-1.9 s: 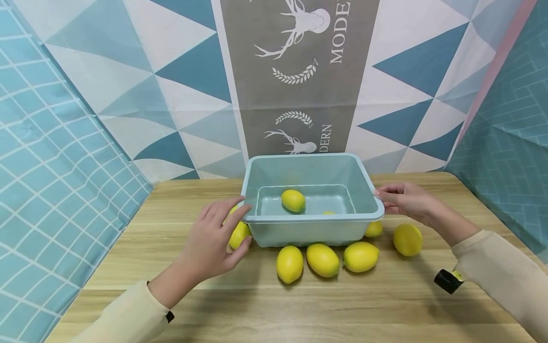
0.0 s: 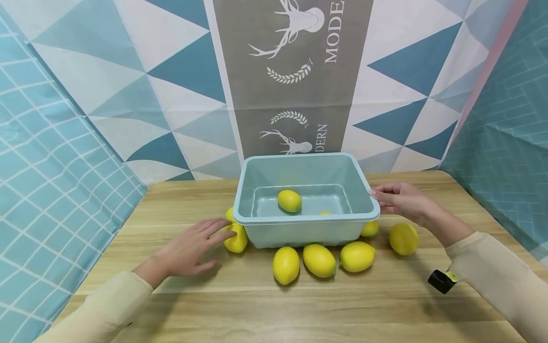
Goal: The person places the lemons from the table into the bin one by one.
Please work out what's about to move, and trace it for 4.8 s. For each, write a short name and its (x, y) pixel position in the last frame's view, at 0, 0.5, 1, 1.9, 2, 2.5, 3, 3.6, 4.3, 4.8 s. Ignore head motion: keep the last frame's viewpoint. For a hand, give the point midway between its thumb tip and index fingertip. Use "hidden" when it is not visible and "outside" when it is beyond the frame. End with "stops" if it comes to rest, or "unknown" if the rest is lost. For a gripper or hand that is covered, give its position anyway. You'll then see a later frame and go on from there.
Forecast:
yellow lemon: (235, 238) (236, 239) (234, 245) (227, 260) (225, 261) (225, 264) (225, 265) (228, 267) (241, 269) (244, 259)
left hand: (222, 250) (229, 243) (229, 249) (230, 264) (229, 265) (228, 270) (226, 270) (230, 273) (238, 273) (243, 265)

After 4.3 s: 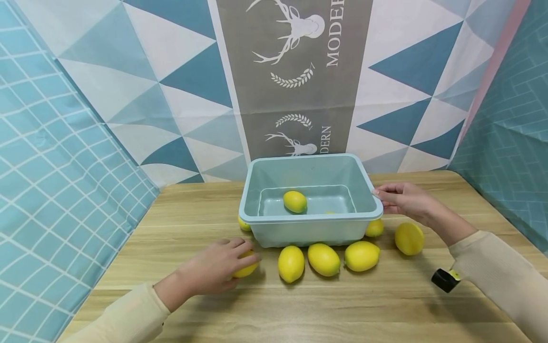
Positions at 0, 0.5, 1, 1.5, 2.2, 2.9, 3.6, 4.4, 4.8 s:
yellow lemon: (245, 264) (248, 255) (250, 252) (252, 247) (258, 235) (261, 206) (262, 185) (270, 173) (276, 169)
left hand: (244, 270) (248, 262) (251, 261) (254, 257) (261, 243) (267, 212) (272, 189) (279, 176) (286, 172)

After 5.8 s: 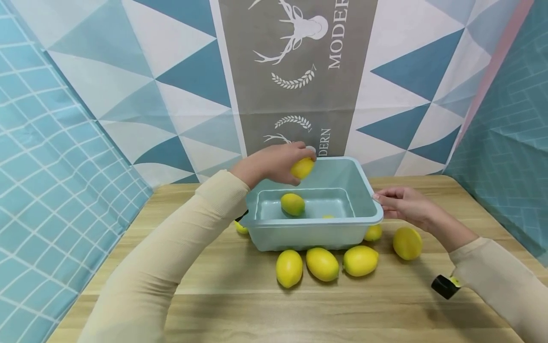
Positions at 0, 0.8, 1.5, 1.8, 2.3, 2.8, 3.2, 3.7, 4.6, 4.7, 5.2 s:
yellow lemon: (302, 168) (318, 168) (301, 217) (301, 217) (301, 217) hidden hidden hidden hidden hidden hidden
left hand: (303, 173) (319, 173) (322, 179) (311, 177) (292, 183) (271, 193) (258, 201) (253, 208) (226, 199) (222, 200) (219, 212)

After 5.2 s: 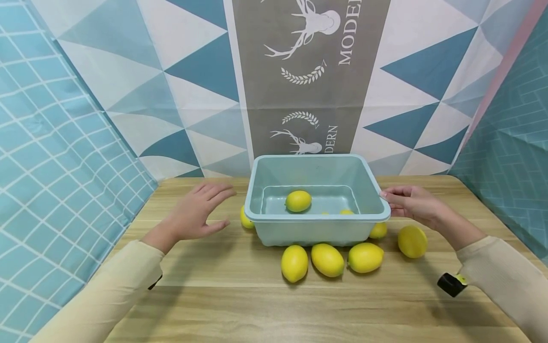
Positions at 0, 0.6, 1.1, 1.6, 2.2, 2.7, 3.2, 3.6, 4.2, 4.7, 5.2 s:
yellow lemon: (247, 219) (247, 219) (247, 219) (247, 218) (238, 226) (238, 227) (239, 225) (237, 226) (231, 227) (228, 227) (224, 221)
left hand: (227, 207) (237, 214) (246, 221) (248, 216) (238, 230) (236, 230) (236, 228) (235, 229) (228, 230) (224, 231) (220, 223)

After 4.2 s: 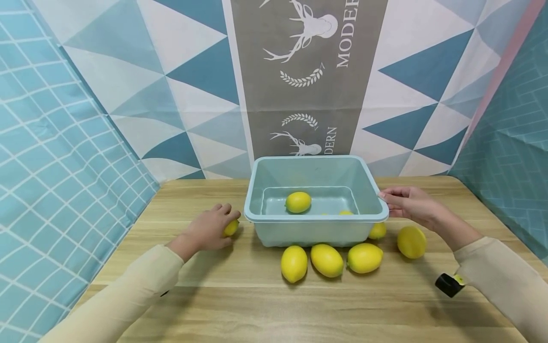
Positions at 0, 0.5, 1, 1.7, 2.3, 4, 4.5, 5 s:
yellow lemon: (230, 227) (227, 227) (223, 221) (221, 212) (220, 202) (238, 183) (251, 178) (264, 173)
left hand: (229, 230) (224, 231) (220, 223) (217, 214) (216, 207) (235, 188) (249, 182) (264, 180)

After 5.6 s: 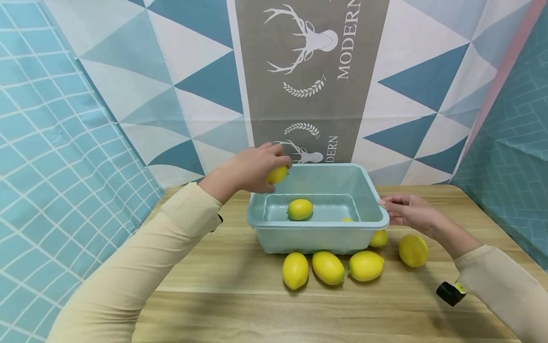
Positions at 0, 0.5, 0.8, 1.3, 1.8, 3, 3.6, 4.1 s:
yellow lemon: (277, 173) (292, 172) (298, 170) (309, 168) (322, 172) (319, 208) stops
left hand: (276, 179) (291, 177) (297, 175) (309, 173) (323, 178) (326, 188) (326, 198) (319, 216)

